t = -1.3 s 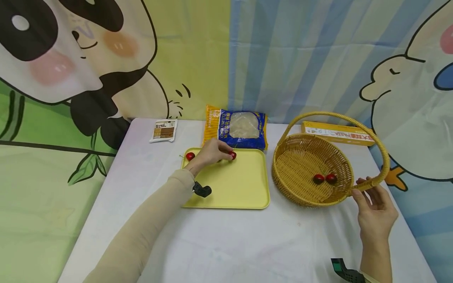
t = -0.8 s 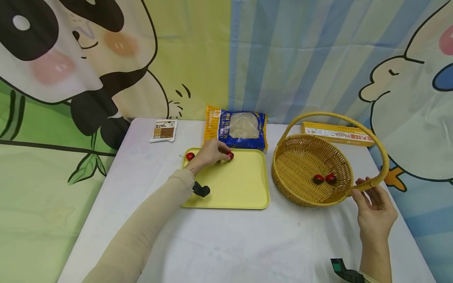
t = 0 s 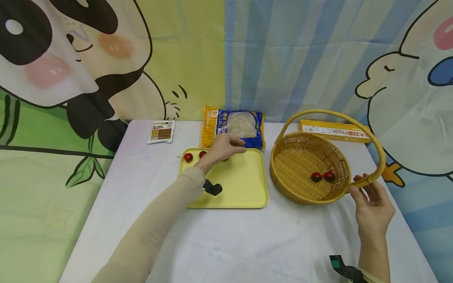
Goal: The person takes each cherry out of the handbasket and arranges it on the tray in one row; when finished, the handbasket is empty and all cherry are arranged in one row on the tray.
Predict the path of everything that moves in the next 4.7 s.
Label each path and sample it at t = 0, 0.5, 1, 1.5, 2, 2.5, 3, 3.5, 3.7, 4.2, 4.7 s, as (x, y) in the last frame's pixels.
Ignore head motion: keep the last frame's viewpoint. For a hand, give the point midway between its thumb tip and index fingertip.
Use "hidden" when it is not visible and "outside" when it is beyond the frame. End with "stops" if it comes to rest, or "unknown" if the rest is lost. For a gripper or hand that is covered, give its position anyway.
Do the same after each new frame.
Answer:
left hand: (245, 147) (282, 149) (308, 156) (312, 157) (316, 166) (317, 170) (319, 171) (320, 176) stops

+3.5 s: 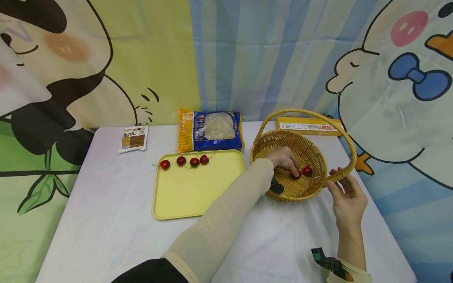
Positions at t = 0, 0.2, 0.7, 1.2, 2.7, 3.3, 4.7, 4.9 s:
red cherry: (297, 174) (297, 173) (297, 172) (297, 172) (289, 163) (279, 163) (223, 162) (220, 161)
left hand: (299, 172) (298, 173) (299, 172) (296, 173) (290, 165) (279, 165) (222, 164) (220, 164)

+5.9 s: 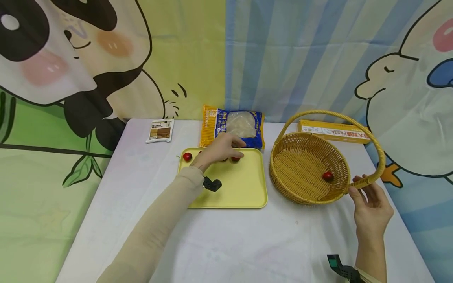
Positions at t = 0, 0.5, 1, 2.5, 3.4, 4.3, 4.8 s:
red cherry: (328, 176) (328, 176) (328, 176) (321, 177) (323, 167) (301, 163) (274, 156)
left hand: (245, 151) (295, 155) (325, 158) (328, 177) (323, 169) (305, 165) (277, 158)

